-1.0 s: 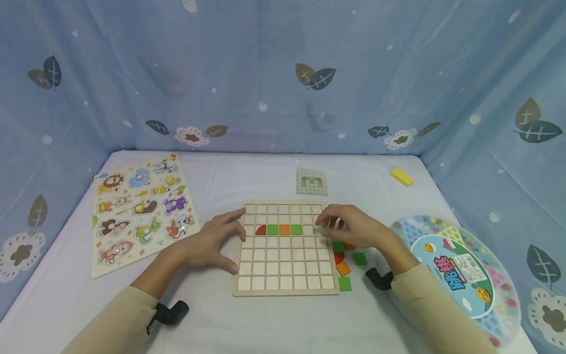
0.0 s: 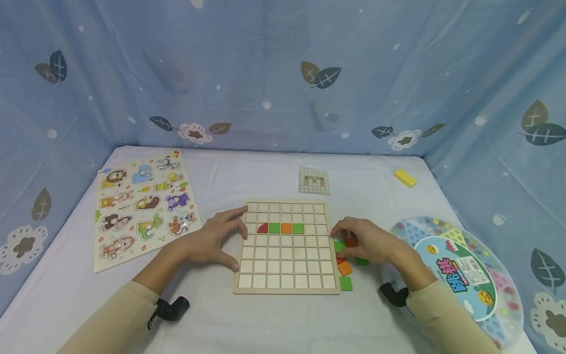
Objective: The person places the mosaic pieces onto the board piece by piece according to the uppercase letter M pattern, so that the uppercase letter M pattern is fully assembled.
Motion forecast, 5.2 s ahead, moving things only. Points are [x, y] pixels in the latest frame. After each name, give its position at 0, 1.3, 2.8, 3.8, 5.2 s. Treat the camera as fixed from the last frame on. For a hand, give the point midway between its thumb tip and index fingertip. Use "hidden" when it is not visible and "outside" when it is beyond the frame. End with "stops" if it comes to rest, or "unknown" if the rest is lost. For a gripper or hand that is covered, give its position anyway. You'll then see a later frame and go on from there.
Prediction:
red quarter-circle tile: [340, 260] [349, 248] [338, 227] [314, 214] [309, 229]
right hand: [338, 249] [343, 251] [337, 233] [315, 217] [309, 227]

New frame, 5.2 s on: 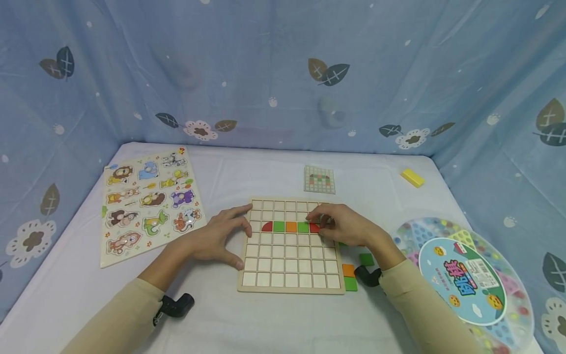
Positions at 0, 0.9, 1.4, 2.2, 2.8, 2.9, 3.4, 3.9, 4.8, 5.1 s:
green square tile: [342, 243] [342, 243] [342, 243] [344, 238] [343, 234] [343, 232] [328, 224] [309, 223] [281, 228] [277, 228]
right hand: [314, 227] [321, 230] [333, 232] [341, 238] [342, 235] [342, 232] [329, 226] [310, 225] [281, 229] [276, 230]

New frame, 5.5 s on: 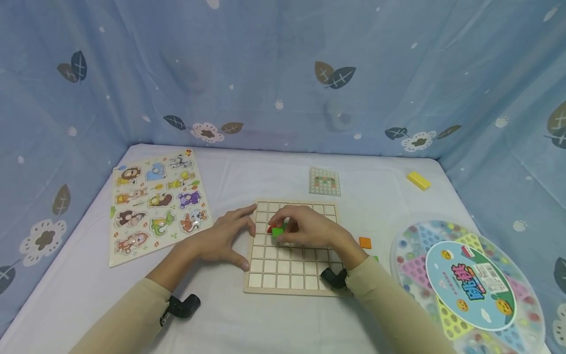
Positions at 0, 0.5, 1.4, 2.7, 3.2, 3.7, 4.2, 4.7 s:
right hand: [274, 235] [270, 238] [269, 241] [316, 232] [334, 232] [352, 235] [363, 239] [367, 241]

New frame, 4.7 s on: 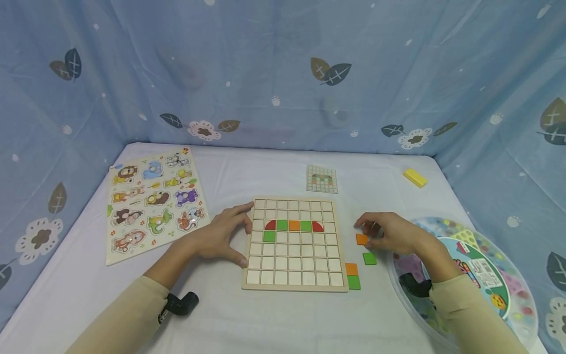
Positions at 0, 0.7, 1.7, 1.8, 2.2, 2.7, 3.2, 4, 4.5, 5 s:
orange square tile: [362, 239] [351, 227] [317, 223] [312, 223] [300, 223] [286, 229] [275, 237] [269, 245] stops
right hand: [364, 238] [353, 229] [318, 224] [313, 224] [302, 225] [286, 231] [275, 239] [269, 248] stops

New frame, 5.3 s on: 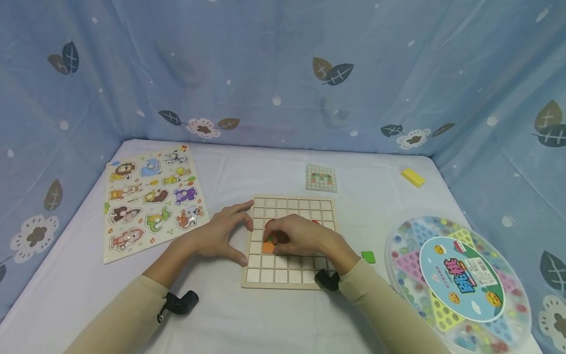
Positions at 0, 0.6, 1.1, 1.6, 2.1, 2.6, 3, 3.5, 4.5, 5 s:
green square tile: [368, 257] [368, 257] [368, 257] [368, 257] [368, 257] [368, 257] [369, 256] [363, 247] [331, 231] [312, 225]
right hand: [270, 250] [285, 242] [309, 242] [328, 243] [345, 247] [360, 254] [366, 258] [362, 250] [334, 235] [315, 228]

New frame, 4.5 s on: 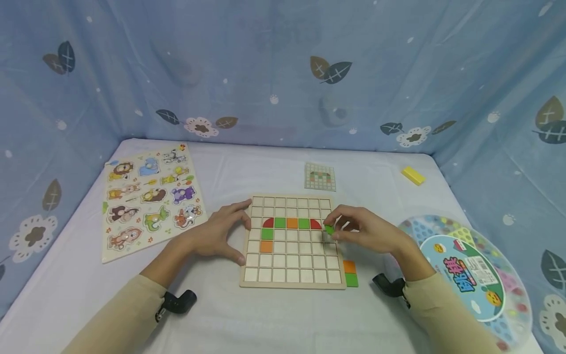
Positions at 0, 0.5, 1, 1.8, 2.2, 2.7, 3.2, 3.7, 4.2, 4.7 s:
green square tile: [329, 230] [309, 224] [298, 224] [291, 231] stops
right hand: [332, 235] [312, 228] [299, 227] [289, 235] [288, 234] [289, 234] [290, 234] [306, 237] [323, 246] [339, 261]

